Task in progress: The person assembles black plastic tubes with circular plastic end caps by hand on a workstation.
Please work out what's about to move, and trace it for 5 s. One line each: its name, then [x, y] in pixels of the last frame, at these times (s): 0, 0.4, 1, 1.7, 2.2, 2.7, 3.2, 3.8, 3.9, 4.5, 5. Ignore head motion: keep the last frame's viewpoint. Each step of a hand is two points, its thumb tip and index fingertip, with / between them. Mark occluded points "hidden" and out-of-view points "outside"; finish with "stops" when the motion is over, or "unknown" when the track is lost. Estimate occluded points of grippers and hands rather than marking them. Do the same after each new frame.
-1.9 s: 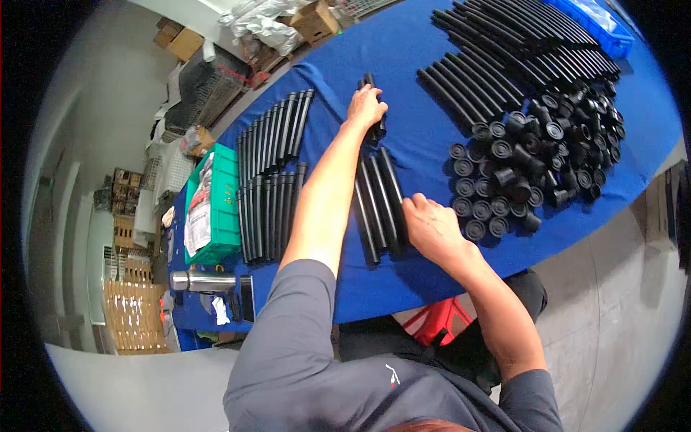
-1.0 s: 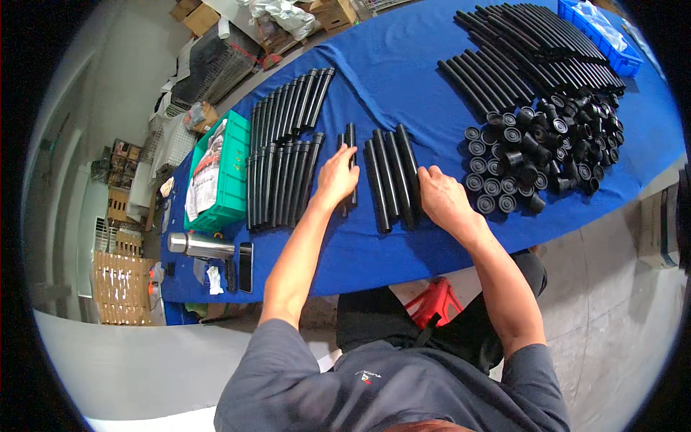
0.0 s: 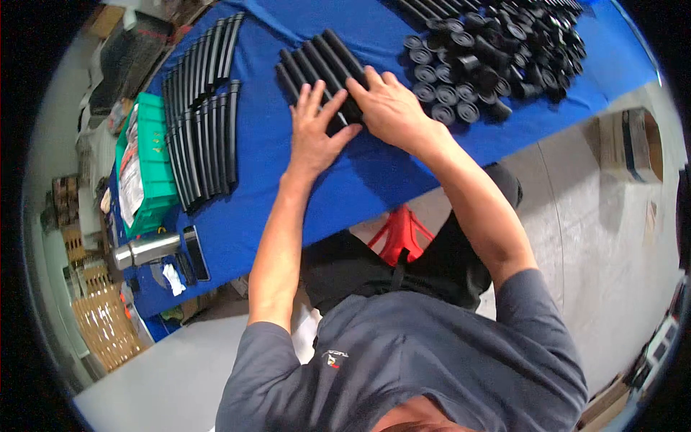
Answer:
left hand: [352, 127]/[343, 91] [358, 120]/[338, 89] [382, 115]/[356, 83] stops
right hand: [367, 110]/[355, 81] [375, 124]/[367, 83] [399, 153]/[400, 126] [405, 145]/[406, 128] [406, 149]/[408, 133] [400, 147]/[402, 133] [392, 153]/[392, 140] [376, 211]/[373, 203] [371, 265]/[373, 259] [390, 273]/[387, 266] [431, 254]/[426, 244]

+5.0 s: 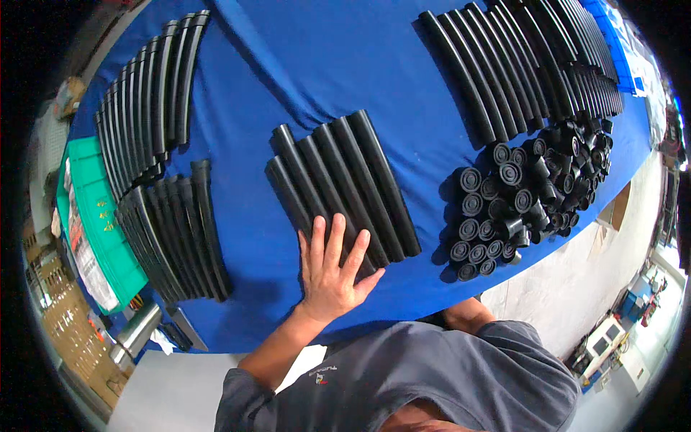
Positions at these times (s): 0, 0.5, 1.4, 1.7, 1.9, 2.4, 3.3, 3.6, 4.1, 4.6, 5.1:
black plastic tube: [299, 216] [299, 216] [299, 216] [299, 216] [299, 216] [299, 216] [299, 216] [299, 216] [299, 216] [299, 216] [339, 193]
left hand: [379, 270]/[366, 230] [362, 238]/[353, 203] [363, 216]/[346, 180] [385, 217]/[370, 177] [381, 215]/[366, 174] [382, 211]/[367, 171] [359, 223]/[348, 190] [351, 229]/[343, 197] [362, 229]/[352, 194] [367, 230]/[368, 198] [402, 220]/[410, 182]
right hand: [399, 291]/[394, 278] [385, 264]/[379, 246] [505, 213]/[518, 192] [492, 140]/[495, 116] [492, 130]/[495, 110] [503, 157]/[516, 130] [384, 298]/[388, 274] [383, 306]/[386, 280] [390, 305]/[394, 281] [389, 302]/[392, 277] [397, 301]/[400, 277]

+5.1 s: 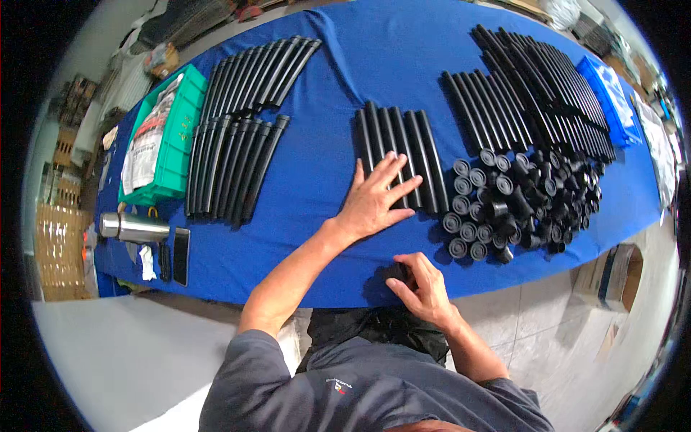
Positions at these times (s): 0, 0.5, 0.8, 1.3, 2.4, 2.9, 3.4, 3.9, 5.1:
black plastic tube: [367, 157] [355, 159] [347, 165] [301, 226] [331, 289] [330, 291] [291, 263] [315, 281] [273, 249]
round black plastic end cap: [398, 273] [406, 273] [402, 270] [390, 240] stops
left hand: [409, 217]/[419, 180] [374, 191]/[356, 155] [362, 151]/[336, 121] [313, 235]/[316, 205] [312, 306]/[319, 288] [315, 295]/[321, 290] [264, 260]/[271, 244] [286, 289]/[303, 264] [290, 258]/[286, 244]
right hand: [389, 283]/[397, 259] [396, 284]/[403, 260] [399, 279]/[407, 257] [393, 252]/[387, 220] [343, 294]/[337, 270] [348, 292]/[341, 273] [329, 307]/[326, 267] [336, 298]/[330, 277] [357, 287]/[361, 256]

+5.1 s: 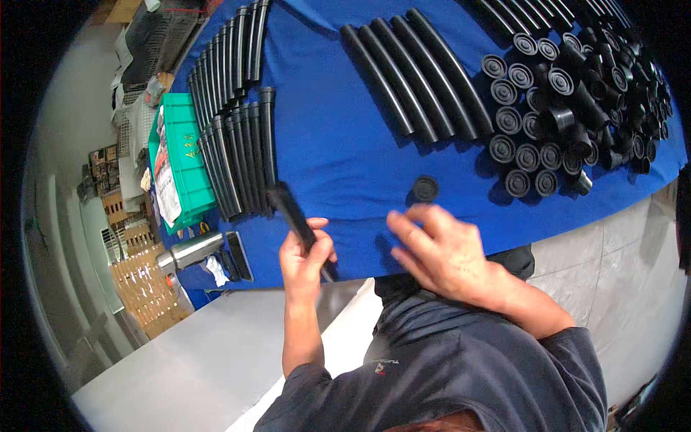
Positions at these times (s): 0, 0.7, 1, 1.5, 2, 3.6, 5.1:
black plastic tube: [303, 232] [362, 242] [366, 244] [370, 250] [375, 248] [356, 194] [375, 172]
round black plastic end cap: [424, 189] [422, 220] [434, 221] [444, 227] [444, 228] [439, 196] [458, 194]
left hand: [321, 238]/[318, 220] [380, 255]/[369, 221] [385, 255]/[374, 220] [392, 259]/[384, 223] [399, 258]/[395, 228] [346, 195]/[356, 180] [373, 177]/[370, 154]
right hand: [401, 251]/[394, 218] [424, 228]/[412, 199] [428, 238]/[422, 200] [435, 245]/[431, 216] [440, 246]/[434, 215] [416, 210]/[417, 180] [435, 198]/[435, 170]

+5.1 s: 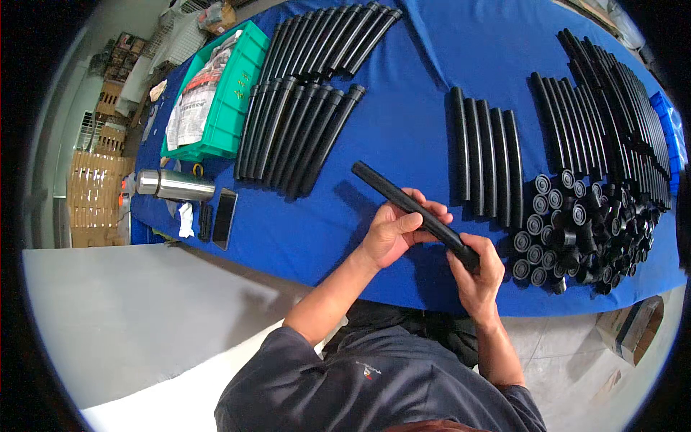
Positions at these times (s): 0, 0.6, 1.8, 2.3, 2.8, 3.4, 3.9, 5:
round black plastic end cap: [471, 260] [472, 257] [473, 268] [475, 268] [469, 273] [474, 274] [478, 270] [474, 274]
right hand: [449, 255]/[462, 234] [452, 255]/[461, 240] [455, 259]/[466, 241] [454, 268]/[463, 247] [454, 265]/[466, 242] [456, 266]/[468, 243] [455, 270]/[461, 247] [450, 273]/[461, 247]

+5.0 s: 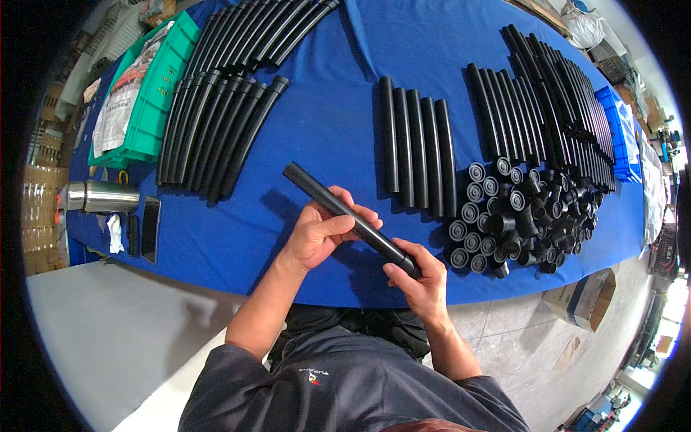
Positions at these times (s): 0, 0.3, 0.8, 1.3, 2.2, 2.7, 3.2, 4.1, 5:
black plastic tube: [352, 217] [351, 217] [354, 218] [362, 219] [289, 42] [303, 38] [310, 37] [317, 35] [317, 35]
black plastic tube: [391, 133] [391, 133] [391, 133] [391, 133] [391, 133] [391, 133] [391, 133] [379, 137] [355, 134]
round black plastic end cap: [410, 267] [410, 271] [416, 267] [421, 269] [339, 2] [337, 8] [345, 8] [352, 8] [352, 8]
left hand: [351, 218]/[349, 201] [350, 218]/[349, 202] [352, 221]/[351, 202] [309, 206]/[281, 167] [301, 43]/[286, 33] [314, 37]/[300, 28] [316, 35]/[302, 25] [370, 145]/[366, 114] [360, 144]/[348, 115]
right hand: [385, 268]/[394, 240] [389, 265]/[399, 243] [391, 267]/[397, 244] [399, 263]/[401, 241] [380, 276]/[393, 246] [381, 279]/[391, 258] [386, 278]/[395, 259] [421, 268]/[431, 252] [506, 199]/[526, 185]

